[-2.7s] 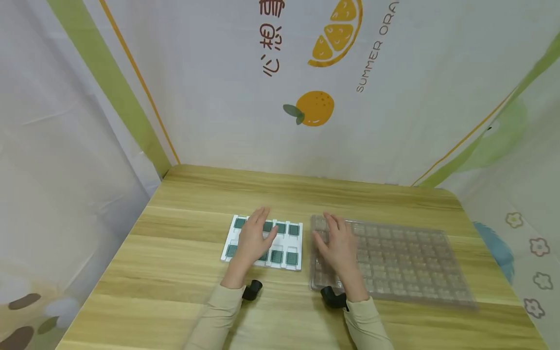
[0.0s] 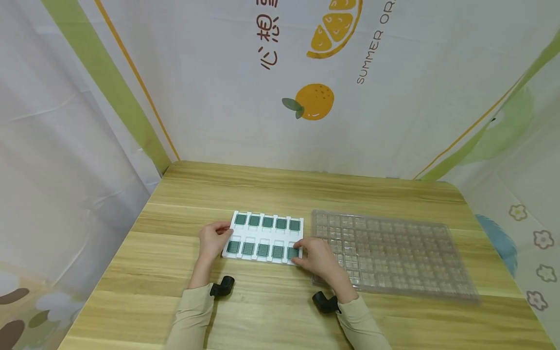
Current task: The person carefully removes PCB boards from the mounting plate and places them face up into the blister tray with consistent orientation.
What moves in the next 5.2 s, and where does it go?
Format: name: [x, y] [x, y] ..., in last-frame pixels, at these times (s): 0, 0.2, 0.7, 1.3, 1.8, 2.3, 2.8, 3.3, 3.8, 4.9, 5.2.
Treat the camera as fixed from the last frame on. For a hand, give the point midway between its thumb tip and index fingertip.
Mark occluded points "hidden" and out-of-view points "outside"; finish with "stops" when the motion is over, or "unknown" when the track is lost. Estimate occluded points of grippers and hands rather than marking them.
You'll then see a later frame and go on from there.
small green square PCB: [292, 254] [292, 254] [295, 250] [303, 245] [309, 241] [316, 238] [322, 234] [322, 230] [322, 221] [322, 216] [321, 216]
right hand: [289, 255] [289, 255] [291, 253] [298, 248] [305, 244] [312, 241] [317, 237] [318, 232] [318, 224] [318, 217] [317, 217]

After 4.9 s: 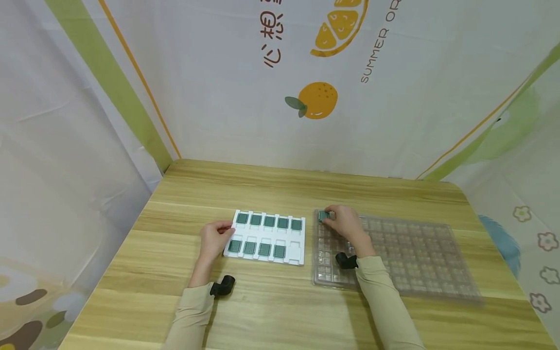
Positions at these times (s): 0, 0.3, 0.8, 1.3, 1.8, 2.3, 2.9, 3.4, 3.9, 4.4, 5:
right hand: [320, 216] [319, 217] [319, 217] [318, 218] [316, 221] [312, 226] [301, 235] [290, 242] [280, 248] [276, 251] [276, 253]

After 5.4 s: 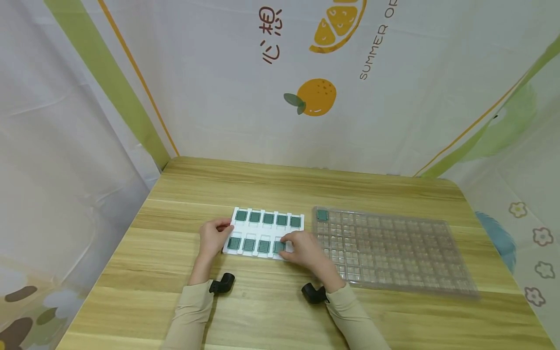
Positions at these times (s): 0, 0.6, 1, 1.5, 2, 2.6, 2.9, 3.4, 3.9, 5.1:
small green square PCB: [280, 247] [289, 240] [293, 238] [302, 235] [313, 229] [324, 224] [328, 222] [334, 217] stops
right hand: [276, 249] [285, 243] [290, 240] [299, 237] [309, 232] [320, 226] [323, 224] [331, 220] stops

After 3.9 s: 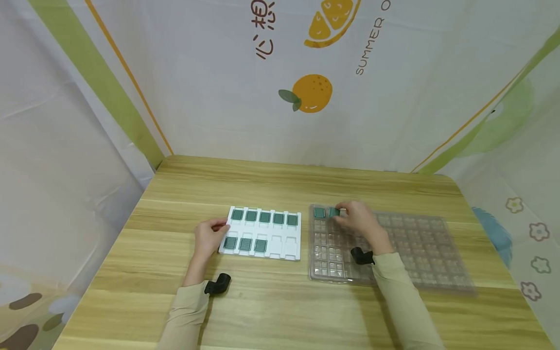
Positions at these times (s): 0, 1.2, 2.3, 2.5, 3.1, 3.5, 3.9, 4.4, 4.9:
right hand: [332, 214] [329, 215] [326, 218] [324, 219] [316, 224] [310, 227] [302, 230] [289, 232] [279, 238]

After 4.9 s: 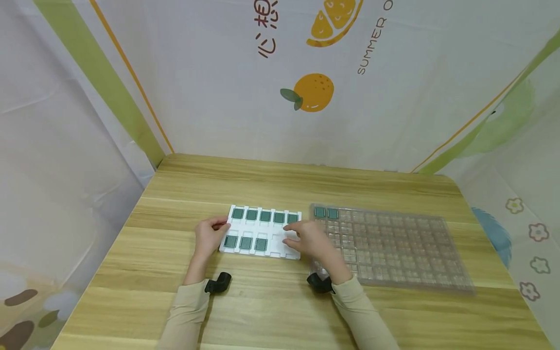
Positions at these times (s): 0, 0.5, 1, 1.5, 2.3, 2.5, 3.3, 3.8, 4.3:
small green square PCB: [261, 245] [261, 245] [261, 245] [261, 245] [261, 244] [261, 244] [271, 237] [282, 234] [294, 232]
right hand: [279, 237] [269, 240] [262, 243] [257, 247] [257, 246] [257, 245] [267, 240] [279, 236] [290, 235]

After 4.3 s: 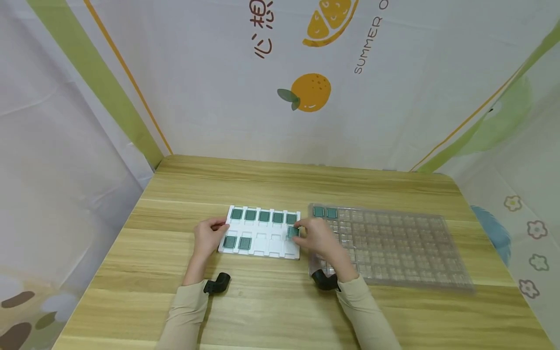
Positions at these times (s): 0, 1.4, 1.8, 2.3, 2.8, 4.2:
small green square PCB: [293, 232] [321, 228] [329, 223] [333, 221] [339, 216] [345, 212]
right hand: [289, 235] [317, 230] [324, 226] [329, 224] [335, 218] [342, 213]

